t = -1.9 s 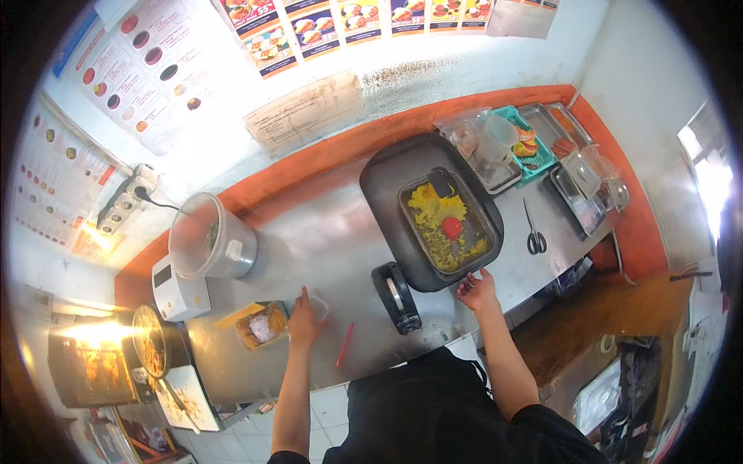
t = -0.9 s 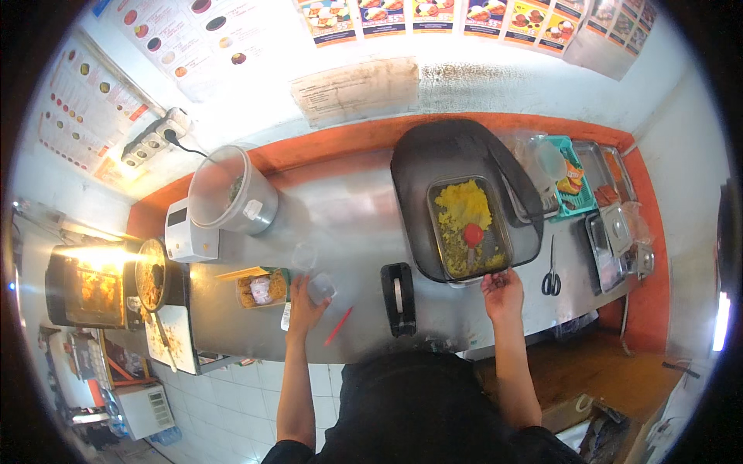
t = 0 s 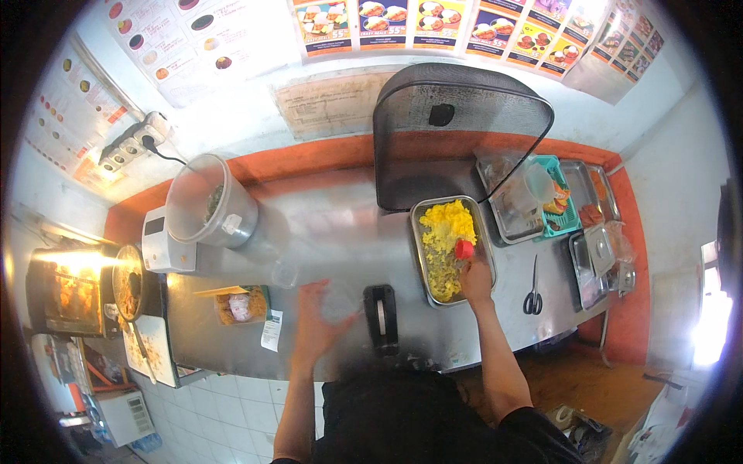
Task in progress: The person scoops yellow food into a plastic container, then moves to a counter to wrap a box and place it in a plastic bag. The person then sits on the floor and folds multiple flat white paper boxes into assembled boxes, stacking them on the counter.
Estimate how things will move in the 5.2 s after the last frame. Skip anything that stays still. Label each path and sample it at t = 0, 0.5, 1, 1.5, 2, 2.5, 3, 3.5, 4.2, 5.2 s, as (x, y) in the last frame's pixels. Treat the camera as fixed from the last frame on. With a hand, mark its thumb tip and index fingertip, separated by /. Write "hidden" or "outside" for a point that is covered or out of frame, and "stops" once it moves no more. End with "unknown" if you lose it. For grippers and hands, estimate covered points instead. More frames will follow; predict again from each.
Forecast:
black mesh food cover: (455, 133) (455, 133) (455, 133) (455, 133) (455, 133) (455, 133) (455, 133) (455, 133) (438, 132) (443, 244)
red scoop: (464, 251) (444, 211) (434, 224) (447, 238) (464, 234) (467, 238) (466, 239) (441, 245) (450, 258) (450, 258)
small clear plastic container: (338, 304) (433, 333) (436, 333) (435, 333) (448, 243) (450, 248) (443, 249) (429, 253) (326, 301) (332, 307)
left hand: (351, 316)/(328, 281) (428, 354)/(433, 322) (431, 356)/(433, 323) (435, 352)/(436, 318) (452, 260)/(421, 203) (464, 265)/(442, 214) (451, 269)/(435, 220) (440, 270)/(423, 221) (334, 314)/(315, 284) (300, 276)/(289, 262)
right hand: (465, 266)/(469, 263) (446, 239)/(447, 226) (442, 237)/(438, 237) (455, 250)/(450, 252) (482, 262)/(479, 253) (483, 271)/(480, 257) (482, 272)/(479, 259) (464, 269)/(458, 263) (483, 96)/(469, 102) (459, 345)/(453, 341)

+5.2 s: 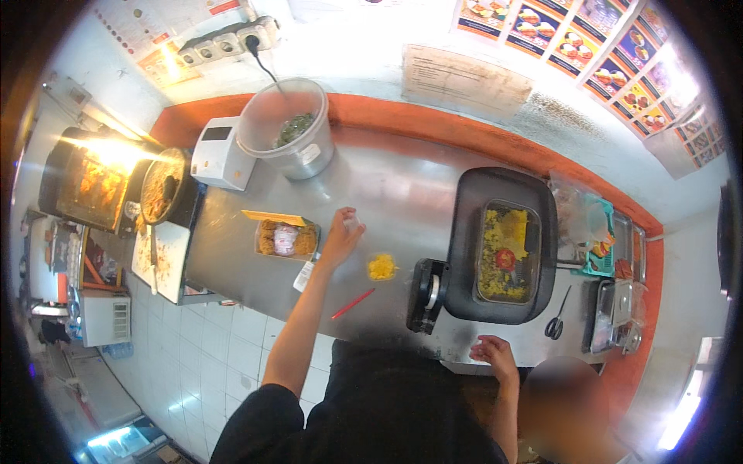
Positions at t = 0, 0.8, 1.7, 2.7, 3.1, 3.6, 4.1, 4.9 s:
small clear plastic container: (382, 268) (385, 267) (399, 273) (396, 274) (392, 268) (390, 268) (375, 267) (363, 277)
small clear plastic lid: (352, 224) (414, 265) (390, 266) (384, 265) (381, 262) (390, 265) (384, 262) (375, 271)
left hand: (362, 227)/(353, 211) (387, 276)/(374, 238) (383, 285)/(384, 249) (387, 282)/(391, 256) (383, 282)/(389, 256) (390, 277)/(391, 248) (386, 280)/(392, 262) (378, 289)/(382, 268)
right hand: (484, 344)/(478, 339) (425, 260)/(429, 247) (408, 271)/(416, 265) (396, 272)/(399, 254) (378, 263)/(385, 251) (401, 280)/(402, 269) (574, 177)/(574, 174) (581, 187)/(579, 190)

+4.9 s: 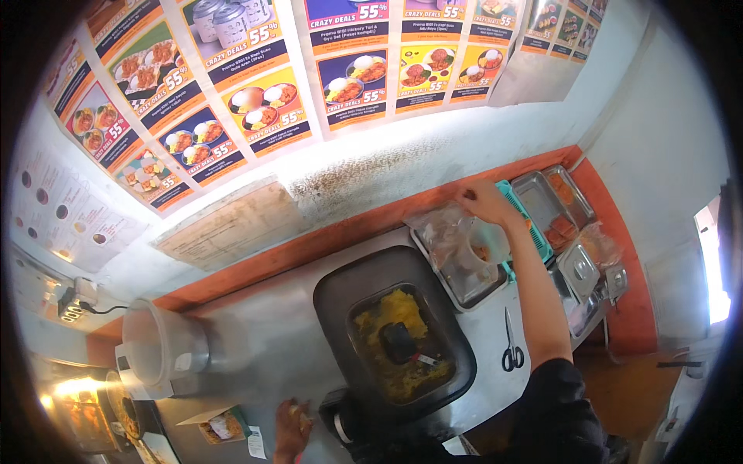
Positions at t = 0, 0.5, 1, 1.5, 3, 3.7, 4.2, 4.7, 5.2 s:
orange sauce packet: hidden hidden hidden hidden hidden (472, 305) (273, 433) (212, 417) (220, 404)
left hand: (314, 423)/(306, 405) (308, 414)/(302, 397) (310, 415)/(305, 398) (309, 415)/(303, 397) (305, 415)/(298, 399) (314, 410)/(300, 390) (270, 449)/(265, 442) outside/(230, 460) (233, 458)/(232, 452)
right hand: (460, 202)/(461, 204) (479, 245)/(477, 241) (489, 257)/(480, 247) (484, 254)/(481, 245) (459, 237)/(457, 232) (493, 301)/(491, 286) (291, 423)/(285, 417) (224, 412)/(219, 406) (243, 416)/(227, 401)

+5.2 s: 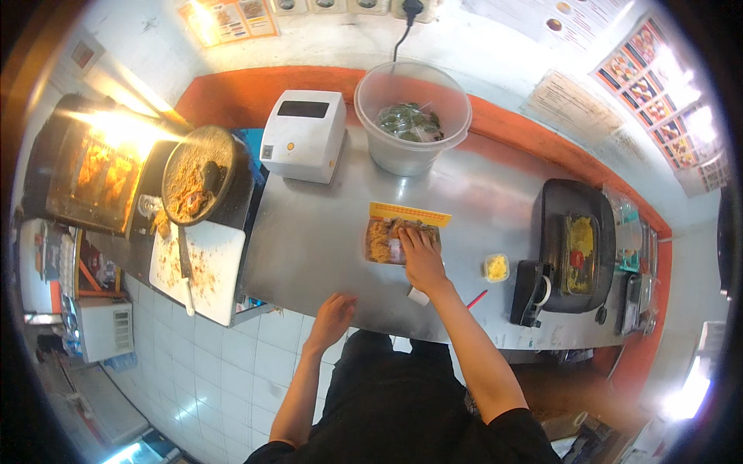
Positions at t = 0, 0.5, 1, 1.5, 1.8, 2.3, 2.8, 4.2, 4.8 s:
printed paper meal box: (402, 237) (402, 237) (402, 237) (402, 237) (402, 237) (402, 237) (402, 237) (403, 242) (395, 258)
white paper receipt: (418, 296) (418, 296) (428, 276) (427, 282) (424, 287) stops
red pen: (476, 299) (476, 299) (476, 299) (471, 299) (439, 305) (436, 307) (441, 308) (443, 292) (443, 292)
left hand: (352, 308)/(356, 300) (361, 325)/(364, 317) (405, 306)/(418, 295) (399, 309)/(414, 299) (398, 314)/(411, 301) (398, 318)/(410, 303) (396, 314)/(405, 300) (363, 227)/(371, 203) (360, 258)/(361, 245)
right hand: (412, 257)/(404, 231) (451, 373)/(455, 365) (469, 335)/(469, 327) (461, 311)/(466, 306) (431, 303)/(431, 299) (427, 304)/(426, 299) (436, 303)/(438, 293) (450, 259)/(451, 222) (424, 290)/(427, 277)

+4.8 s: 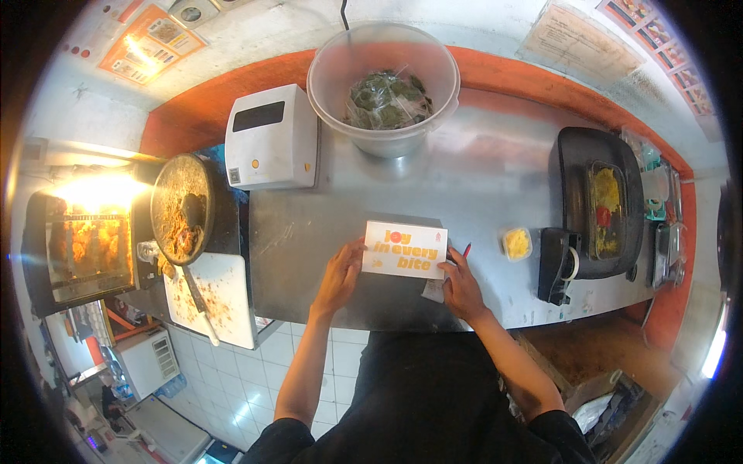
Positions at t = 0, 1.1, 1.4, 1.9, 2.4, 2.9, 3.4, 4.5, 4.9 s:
printed paper meal box: (404, 249) (391, 234) (399, 237) (429, 250) (421, 252) (421, 247) (444, 239) (447, 265) (406, 267)
left hand: (364, 261)/(362, 247) (369, 250)/(350, 233) (389, 254)/(375, 235) (413, 273)/(406, 244) (400, 275)/(404, 263) (391, 271)/(403, 258) (409, 257)/(443, 260) (389, 293)/(425, 277) (367, 302)/(391, 282)
right hand: (441, 279)/(442, 265) (417, 250)/(431, 218) (427, 249)/(436, 217) (455, 263)/(468, 224) (559, 293)/(565, 285) (549, 306)/(546, 306) (512, 316)/(511, 313) (467, 330)/(463, 321) (447, 291)/(458, 285)

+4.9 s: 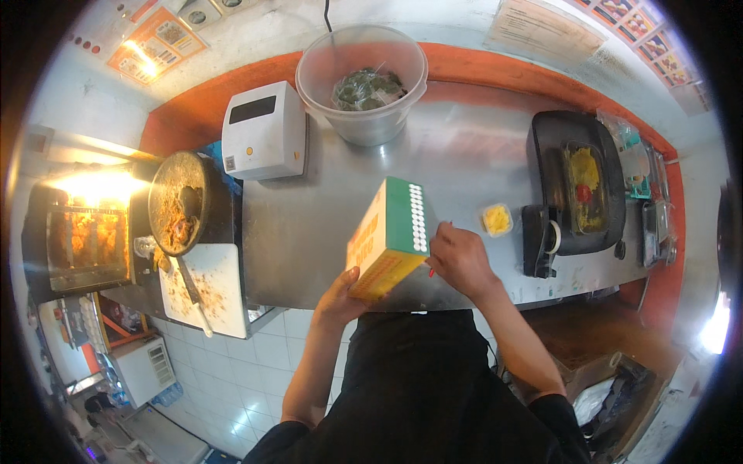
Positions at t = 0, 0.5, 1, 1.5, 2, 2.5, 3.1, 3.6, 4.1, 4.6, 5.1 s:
printed paper meal box: (388, 239) (340, 232) (362, 227) (375, 244) (381, 237) stops
white paper receipt: hidden (420, 250) (436, 232) (383, 242) (371, 236) stops
left hand: (352, 271)/(375, 256) (317, 249)/(346, 244) (361, 244)/(348, 231) (367, 252)/(330, 234) (384, 255)/(375, 228) (382, 254)/(373, 227) (385, 254)/(373, 226) (387, 250)/(372, 223) (390, 251)/(372, 220) (380, 253)/(367, 229) (382, 254)/(367, 229)
right hand: (428, 259)/(438, 250) (430, 259)/(432, 247) (449, 250)/(447, 212) (400, 250)/(385, 226) (519, 237)/(523, 227) (558, 266)/(548, 266) (551, 286)/(554, 287) (408, 246)/(416, 244) (440, 232)/(450, 227) (547, 266)/(542, 270) (549, 280)/(551, 281)

